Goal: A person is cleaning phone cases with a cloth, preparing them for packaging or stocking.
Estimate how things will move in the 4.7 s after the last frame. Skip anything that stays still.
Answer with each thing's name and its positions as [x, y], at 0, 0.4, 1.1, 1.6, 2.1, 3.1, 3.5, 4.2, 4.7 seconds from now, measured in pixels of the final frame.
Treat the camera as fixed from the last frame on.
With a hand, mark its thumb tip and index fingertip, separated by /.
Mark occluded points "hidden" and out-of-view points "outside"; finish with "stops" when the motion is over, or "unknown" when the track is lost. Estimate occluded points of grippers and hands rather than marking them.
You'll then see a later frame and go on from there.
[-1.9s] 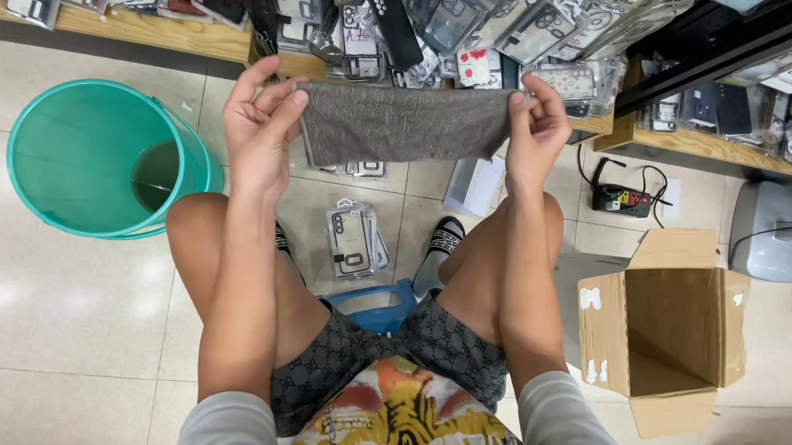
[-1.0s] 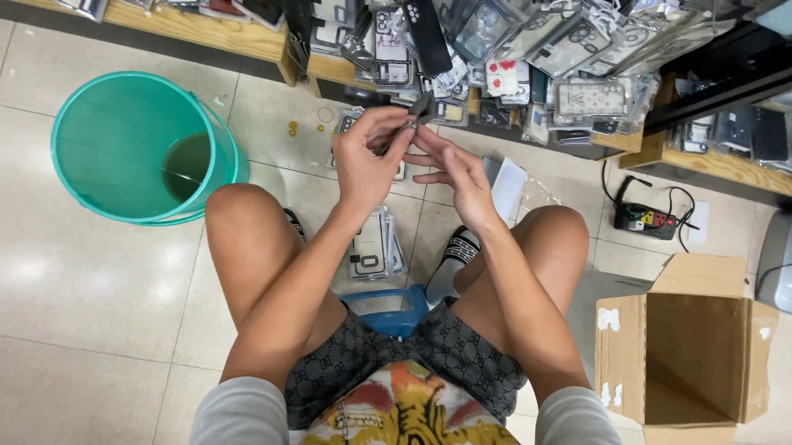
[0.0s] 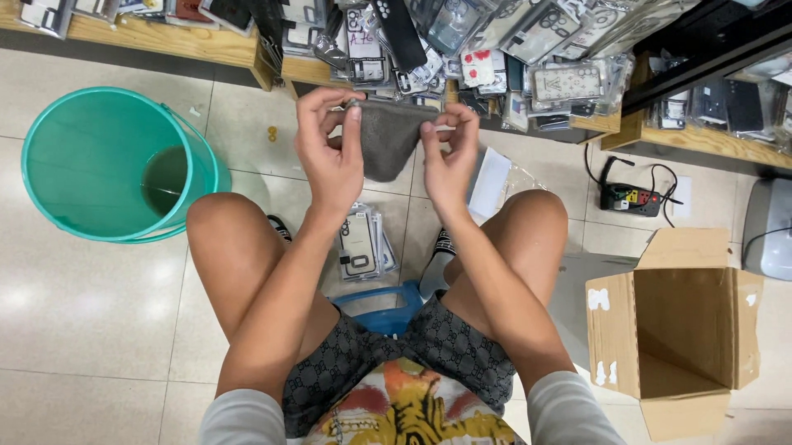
gray cleaning cloth: [390, 138] [395, 137] [486, 120] [532, 163] [520, 136] [443, 123] [410, 166] [408, 177] [450, 148]
phone case in clear and white retail box: [335, 141] [335, 141] [335, 141] [328, 127] [324, 125] [414, 157] [401, 110] [386, 104] [419, 139]
left hand: [345, 106]/[336, 92] [433, 169]/[457, 158] [333, 123]/[323, 112] [328, 161]/[295, 151] [324, 161]/[312, 162] [398, 184]/[392, 177] [376, 145]/[373, 131] [373, 146]/[370, 132] [409, 181]/[408, 165]
right hand: [425, 125]/[439, 115] [406, 147]/[385, 142] [450, 180]/[433, 176] [481, 191]/[467, 188] [453, 140]/[444, 148] [453, 104]/[435, 122] [407, 148]/[398, 158] [427, 141]/[403, 151] [480, 113]/[440, 111]

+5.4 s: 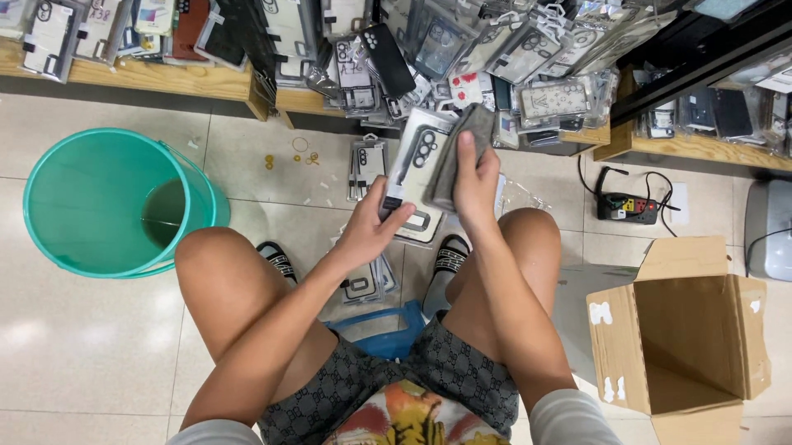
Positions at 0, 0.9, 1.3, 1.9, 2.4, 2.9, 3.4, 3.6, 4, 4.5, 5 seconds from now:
gray cleaning cloth: [460, 151] [414, 174] [384, 184] [388, 172] [372, 210] [387, 195] [355, 233] [379, 207] [398, 194] [370, 217] [398, 173]
phone case in clear and white retail box: [421, 176] [360, 109] [328, 159] [371, 190] [264, 146] [356, 174] [318, 154] [353, 161] [368, 160] [338, 157] [365, 177]
left hand: [418, 201]/[407, 195] [353, 159]/[358, 132] [346, 200]/[323, 102] [418, 241]/[356, 136] [262, 142]/[247, 117] [349, 148]/[322, 132] [323, 123]/[284, 117] [352, 142]/[312, 128] [393, 154]/[337, 125] [331, 128]/[298, 131] [369, 160]/[323, 139]
right hand: [459, 130]/[446, 151] [421, 148]/[408, 161] [383, 165]/[360, 181] [368, 163]/[364, 172] [377, 192]/[369, 210] [387, 196]/[373, 220] [359, 218]/[358, 245] [370, 201]/[363, 218] [413, 175]/[396, 204] [350, 217]/[355, 237] [386, 168]/[387, 172]

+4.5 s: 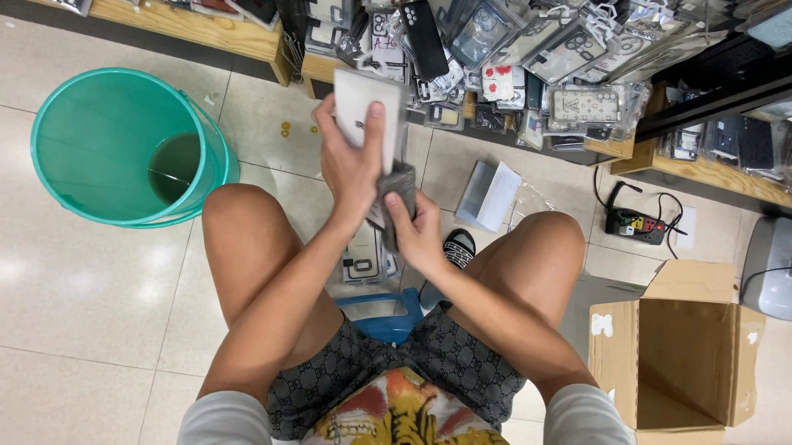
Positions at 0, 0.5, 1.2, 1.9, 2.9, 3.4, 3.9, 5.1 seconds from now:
gray cleaning cloth: [394, 200] [429, 159] [416, 175] [456, 142] [455, 145] [463, 151] [457, 175] [454, 183]
phone case in clear and white retail box: [370, 133] [396, 158] [366, 146] [417, 168] [405, 163] [407, 172] [423, 158] [385, 149]
left hand: [370, 102]/[331, 101] [402, 141]/[358, 113] [369, 121]/[338, 115] [419, 165]/[425, 158] [425, 165]/[443, 161] [418, 172]/[439, 167] [425, 159]/[427, 150] [417, 152]/[437, 144]
right hand: [374, 197]/[376, 219] [418, 152]/[418, 156] [400, 167]/[409, 177] [490, 150]/[451, 115] [474, 154]/[462, 133] [470, 147]/[468, 151] [442, 163]/[452, 150] [447, 172]/[440, 159]

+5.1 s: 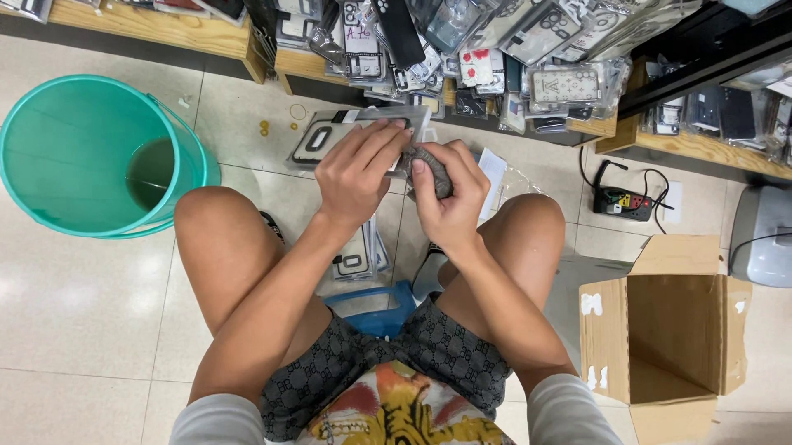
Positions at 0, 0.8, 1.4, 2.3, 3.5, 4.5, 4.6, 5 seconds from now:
gray cleaning cloth: [429, 171] [432, 204] [432, 154] [415, 189] [418, 207] [422, 185] [426, 166] [345, 202]
phone case in clear and white retail box: [359, 140] [394, 137] [391, 147] [388, 165] [389, 169] [391, 173] [388, 167] [345, 149]
left hand: [391, 141]/[412, 131] [391, 143]/[399, 131] [406, 152]/[371, 99] [393, 225]/[407, 130] [411, 250]/[413, 139] [411, 257]/[404, 122] [391, 242]/[402, 120] [281, 121]/[314, 78]
right hand: [421, 159]/[414, 147] [414, 212]/[413, 194] [403, 152]/[428, 118] [404, 178]/[397, 161] [401, 212]/[389, 206] [399, 180]/[396, 166] [411, 167]/[410, 148] [346, 221]/[331, 194]

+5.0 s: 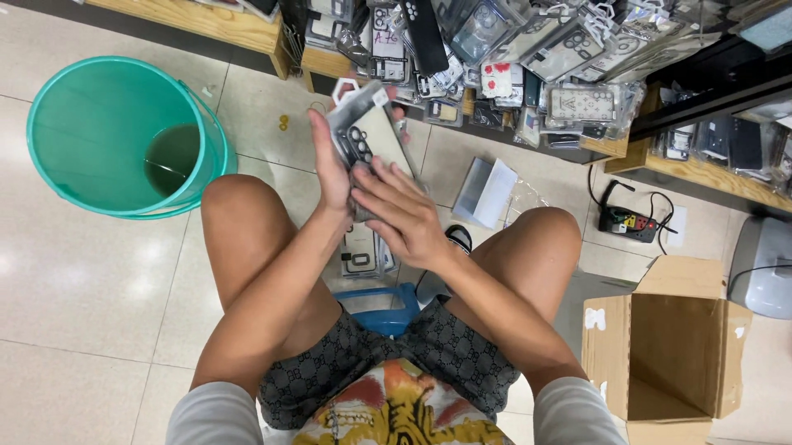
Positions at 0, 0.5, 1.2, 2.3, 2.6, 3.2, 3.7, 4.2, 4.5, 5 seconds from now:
gray cleaning cloth: [368, 198] [376, 207] [379, 201] [484, 135] [474, 135] [470, 122] [456, 139] [412, 141] [374, 177] [411, 135]
phone case in clear and white retail box: [371, 146] [372, 154] [349, 136] [362, 158] [366, 160] [368, 163] [358, 153] [399, 189] [365, 156] [388, 176]
left hand: [314, 114]/[348, 76] [320, 103]/[379, 95] [280, 98]/[359, 75] [269, 103]/[354, 67] [284, 103]/[363, 74] [289, 107]/[370, 76] [277, 101]/[354, 67] [357, 112]/[407, 108] [306, 96]/[378, 87] [331, 107]/[407, 104]
right hand: [366, 216]/[356, 189] [365, 225]/[353, 188] [371, 219]/[365, 178] [508, 122]/[475, 97] [549, 132]/[468, 100] [508, 123]/[484, 108] [543, 158]/[465, 108] [389, 217]/[378, 129] [373, 259]/[347, 183] [396, 169]/[393, 124]

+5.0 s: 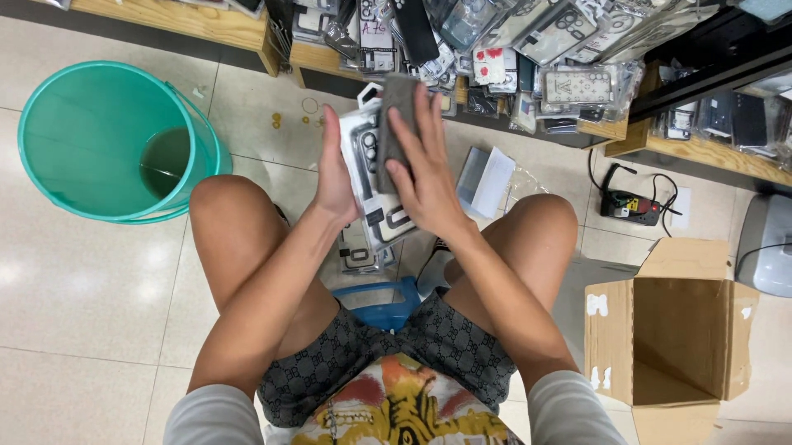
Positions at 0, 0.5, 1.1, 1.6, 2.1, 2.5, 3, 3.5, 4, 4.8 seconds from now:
gray cleaning cloth: [398, 130] [388, 190] [437, 156] [386, 207] [430, 172] [387, 196] [424, 156] [400, 176] [379, 158] [366, 157]
phone case in clear and white retail box: [377, 173] [335, 144] [387, 193] [332, 143] [388, 189] [325, 135] [392, 182] [354, 134] [355, 109] [340, 103]
left hand: [314, 105]/[393, 98] [249, 91]/[302, 70] [359, 108]/[387, 123] [257, 71]/[288, 82] [367, 104]/[380, 121] [251, 70]/[281, 78] [364, 105]/[380, 111] [282, 89]/[288, 79] [347, 107]/[328, 74] [325, 100]/[348, 86]
right hand: [386, 165]/[379, 120] [381, 171]/[370, 173] [445, 138]/[430, 156] [392, 184]/[383, 200] [445, 150]/[422, 158] [393, 194]/[395, 212] [428, 140]/[420, 160] [380, 187]/[388, 174] [378, 197]/[376, 155] [369, 202]/[354, 164]

